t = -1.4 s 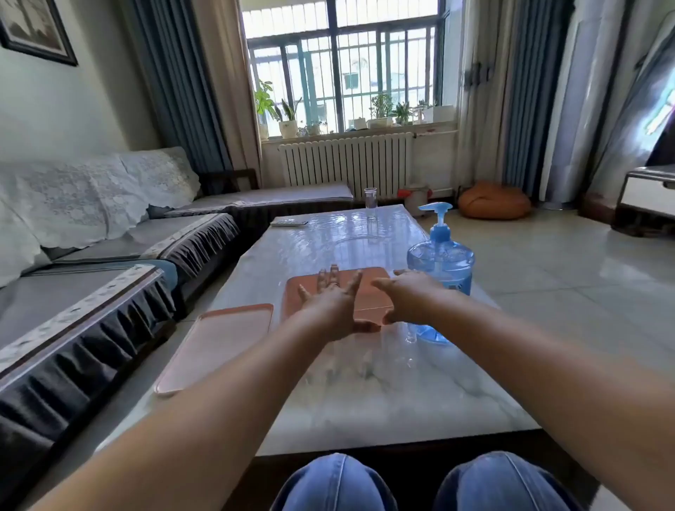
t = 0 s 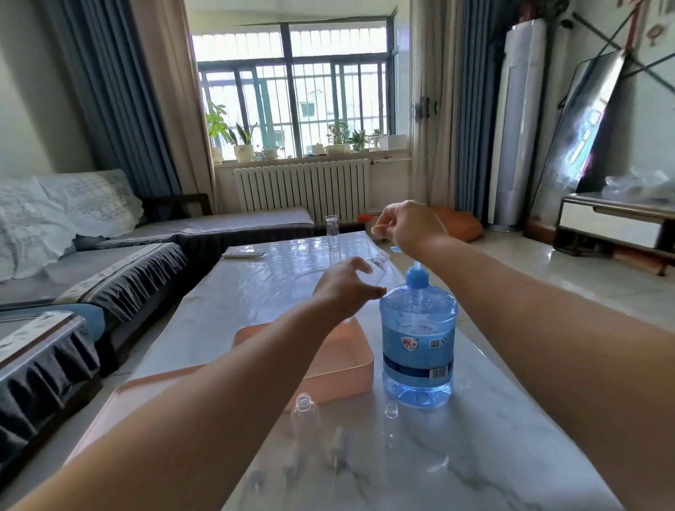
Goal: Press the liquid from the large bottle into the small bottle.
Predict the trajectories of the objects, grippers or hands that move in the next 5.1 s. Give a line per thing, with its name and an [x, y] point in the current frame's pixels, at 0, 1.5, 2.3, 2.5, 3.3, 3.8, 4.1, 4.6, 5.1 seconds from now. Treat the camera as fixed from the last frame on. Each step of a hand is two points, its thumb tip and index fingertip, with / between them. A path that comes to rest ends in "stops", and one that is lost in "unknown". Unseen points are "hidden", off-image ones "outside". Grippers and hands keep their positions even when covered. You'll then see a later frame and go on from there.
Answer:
small clear plastic bottle: [371, 270] [374, 270] [375, 280] [376, 279] [377, 280] [378, 275] [377, 278] [378, 282] [379, 275]
left hand: [386, 286]/[373, 271] [387, 281]/[381, 264] [389, 289]/[381, 274] [393, 288]/[385, 273] [394, 289]/[384, 274] [394, 284]/[386, 272] [396, 288]/[387, 275] [396, 291]/[387, 280] [399, 285]/[388, 273]
right hand: [375, 229]/[380, 231] [398, 244]/[377, 243] [404, 256]/[380, 254] [403, 253]/[380, 254] [405, 252]/[379, 252] [402, 249]/[379, 249] [399, 254]/[378, 260] [404, 256]/[384, 259] [399, 247]/[380, 254]

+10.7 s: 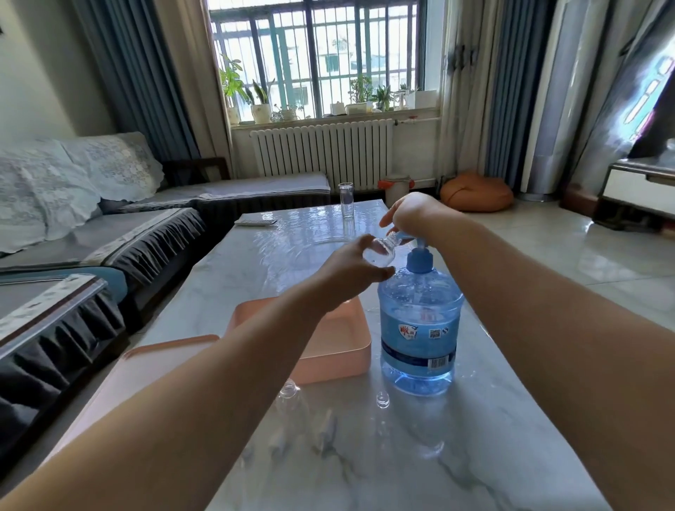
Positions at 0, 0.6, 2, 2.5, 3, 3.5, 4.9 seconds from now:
right hand: [396, 222]/[381, 227] [401, 228]/[383, 226] [396, 235]/[378, 234] [401, 236]/[378, 236] [389, 224]/[378, 221] [399, 233]/[377, 235] [390, 225]/[379, 225]

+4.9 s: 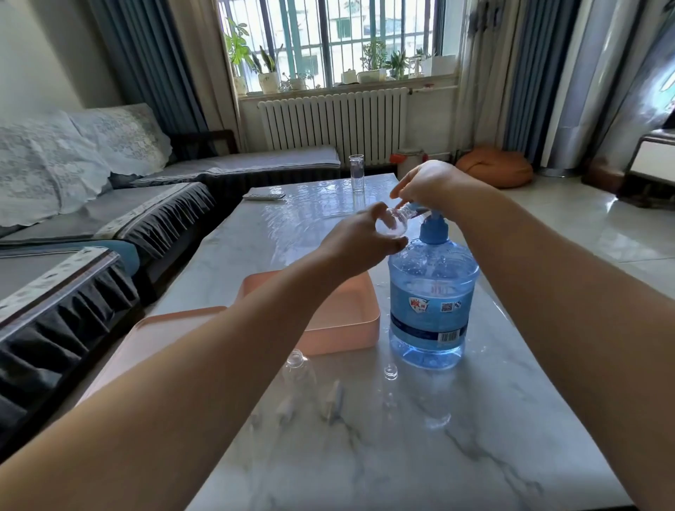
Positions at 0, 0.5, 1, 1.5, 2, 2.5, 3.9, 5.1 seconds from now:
right hand: [403, 193]/[391, 194] [409, 193]/[387, 192] [405, 188]/[390, 188] [400, 195]/[389, 191] [416, 202]/[389, 205] [384, 183]/[392, 195] [402, 204]/[384, 195] [403, 202]/[385, 199]

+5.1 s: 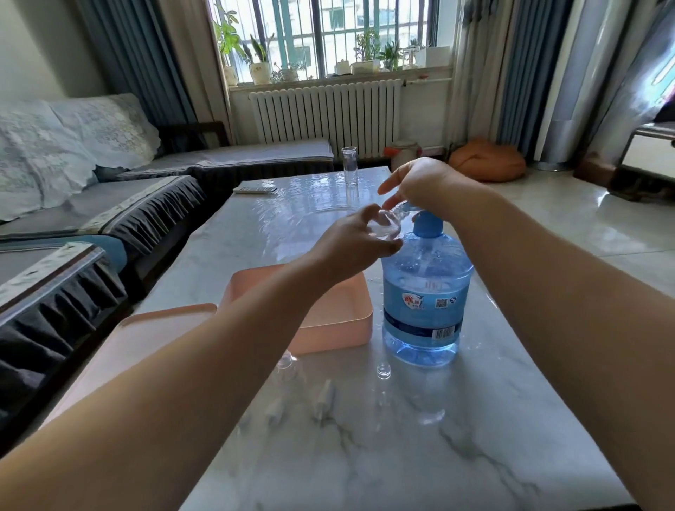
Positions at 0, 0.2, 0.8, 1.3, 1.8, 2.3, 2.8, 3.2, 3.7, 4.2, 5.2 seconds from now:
small clear plastic bottle: [383, 227] [383, 217] [382, 212] [384, 221] [384, 220] [382, 217] [383, 219] [382, 228] [384, 222] [382, 224] [386, 231]
left hand: [404, 240]/[394, 221] [403, 230]/[393, 211] [402, 224]/[393, 206] [403, 234]/[394, 214] [403, 232]/[395, 215] [401, 229]/[393, 206] [403, 234]/[393, 213] [401, 241]/[394, 224] [402, 236]/[391, 213] [396, 227]/[381, 213] [405, 226]/[390, 225]
right hand: [397, 194]/[378, 191] [395, 182]/[378, 180] [388, 182]/[380, 183] [392, 188]/[382, 188] [402, 181]/[380, 182] [388, 186]/[383, 190] [399, 189]/[384, 192] [402, 198]/[385, 197] [393, 195]/[388, 197] [394, 199]/[394, 206] unknown

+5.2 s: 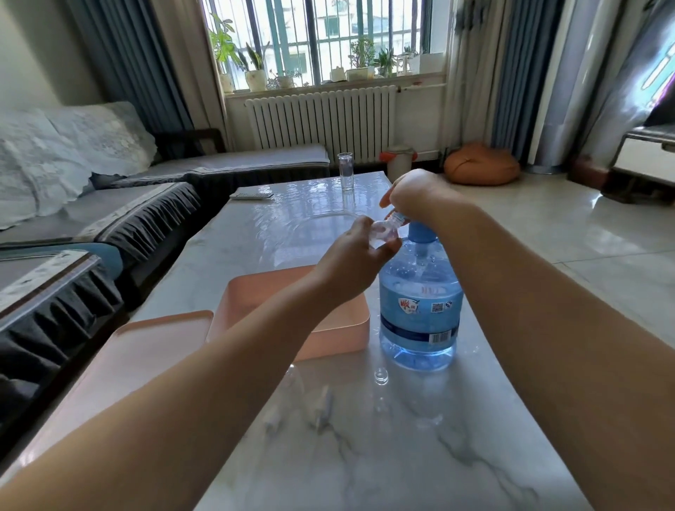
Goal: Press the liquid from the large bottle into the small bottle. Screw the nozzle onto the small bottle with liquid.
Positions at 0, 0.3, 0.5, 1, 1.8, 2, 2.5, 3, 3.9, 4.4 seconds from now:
small clear plastic bottle: [381, 237] [381, 234] [381, 231] [380, 237] [378, 244] [378, 248] [343, 256] [213, 296] [174, 423] [183, 403]
white spray nozzle with tube: [238, 428] [238, 428] [238, 428] [238, 428] [238, 428] [238, 428] [238, 428] [238, 428] [203, 355] [180, 307]
left hand: [399, 233]/[385, 232] [402, 232]/[383, 223] [404, 230]/[385, 222] [399, 231]/[387, 227] [406, 233]/[388, 219] [406, 234]/[389, 221] [367, 236]/[349, 224] [244, 273]/[215, 257] [193, 410]/[169, 392] [202, 392]/[177, 376]

